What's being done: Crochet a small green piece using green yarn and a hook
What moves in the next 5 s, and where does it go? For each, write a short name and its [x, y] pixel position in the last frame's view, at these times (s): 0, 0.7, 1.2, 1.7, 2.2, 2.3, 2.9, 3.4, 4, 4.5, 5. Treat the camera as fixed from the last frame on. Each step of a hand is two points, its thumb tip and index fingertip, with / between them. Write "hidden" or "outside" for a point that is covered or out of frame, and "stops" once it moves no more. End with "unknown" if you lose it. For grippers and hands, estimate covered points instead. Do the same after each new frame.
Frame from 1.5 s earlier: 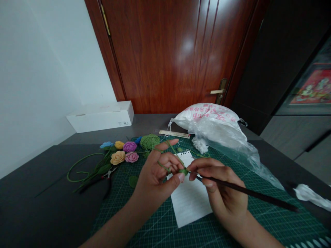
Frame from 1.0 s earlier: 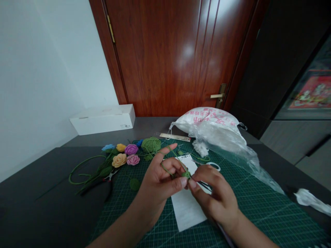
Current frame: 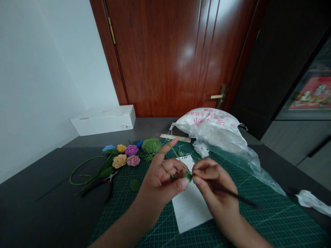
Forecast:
dark-handled crochet hook: [223, 189] [211, 166] [219, 163] [233, 214] [208, 222] [213, 221] [212, 173] [214, 176] [213, 173] [218, 167] [224, 165]
small green crochet piece: [188, 176] [189, 187] [187, 179] [184, 177] [188, 176] [188, 175] [186, 178] [189, 185] [190, 185] [187, 180] [186, 179]
left hand: [191, 179]/[174, 141] [191, 192]/[190, 151] [193, 184]/[186, 151] [192, 180]/[187, 154] [191, 178]/[180, 149] [190, 175]/[177, 145] [190, 179]/[183, 148] [191, 189]/[190, 151] [194, 194]/[194, 160] [192, 182]/[190, 158] [192, 183]/[189, 158]
right hand: [193, 176]/[197, 181] [210, 164]/[204, 171] [212, 167]/[204, 167] [200, 193]/[195, 191] [194, 182]/[190, 188] [195, 184]/[190, 188] [194, 172]/[198, 177] [205, 177]/[201, 177] [204, 173]/[199, 176] [206, 169]/[201, 170] [211, 169]/[206, 170]

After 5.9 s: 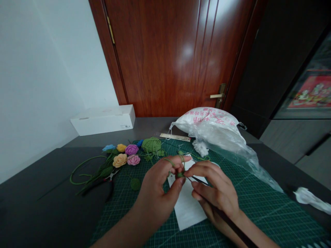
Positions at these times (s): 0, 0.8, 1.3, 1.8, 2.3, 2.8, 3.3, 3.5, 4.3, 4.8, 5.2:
dark-handled crochet hook: [222, 214] [225, 174] [220, 188] [222, 192] [223, 172] [218, 173] [219, 165] [221, 164] [232, 218] [227, 217] [211, 169]
small green crochet piece: [180, 175] [180, 172] [184, 173] [187, 180] [189, 184] [189, 182] [187, 176] [187, 177] [188, 180] [189, 181] [186, 174]
left hand: [185, 179]/[190, 163] [186, 174]/[185, 153] [189, 176]/[183, 148] [191, 180]/[185, 149] [190, 187]/[193, 155] [195, 186]/[195, 166] [190, 176]/[190, 161] [191, 178]/[190, 161] [193, 181]/[190, 164] [195, 186]/[190, 164] [184, 179]/[185, 174]
right hand: [191, 187]/[189, 192] [203, 169]/[199, 173] [191, 176]/[196, 181] [194, 179]/[193, 184] [213, 173]/[209, 175] [203, 173]/[198, 175] [209, 166]/[204, 166] [211, 167]/[206, 166] [204, 187]/[195, 180] [202, 195]/[198, 193] [207, 163]/[204, 177]

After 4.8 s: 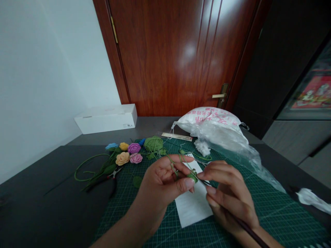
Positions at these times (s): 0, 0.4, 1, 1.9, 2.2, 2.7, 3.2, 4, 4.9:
dark-handled crochet hook: [230, 214] [214, 167] [231, 174] [231, 206] [238, 207] [206, 215] [230, 169] [219, 214] [222, 170]
small green crochet piece: [192, 178] [189, 172] [188, 173] [185, 172] [185, 173] [189, 174] [186, 172] [192, 177] [192, 180]
left hand: [198, 183]/[193, 162] [187, 177]/[188, 171] [183, 176]/[193, 169] [181, 172]/[193, 173] [181, 174]/[192, 168] [193, 177]/[190, 154] [190, 175]/[192, 155] [198, 179]/[194, 155] [197, 186]/[194, 175]
right hand: [205, 192]/[202, 190] [210, 161]/[207, 174] [219, 170]/[215, 178] [200, 188]/[194, 190] [199, 186]/[198, 189] [193, 184]/[191, 194] [215, 166]/[209, 170] [199, 180]/[198, 186] [210, 172]/[204, 174]

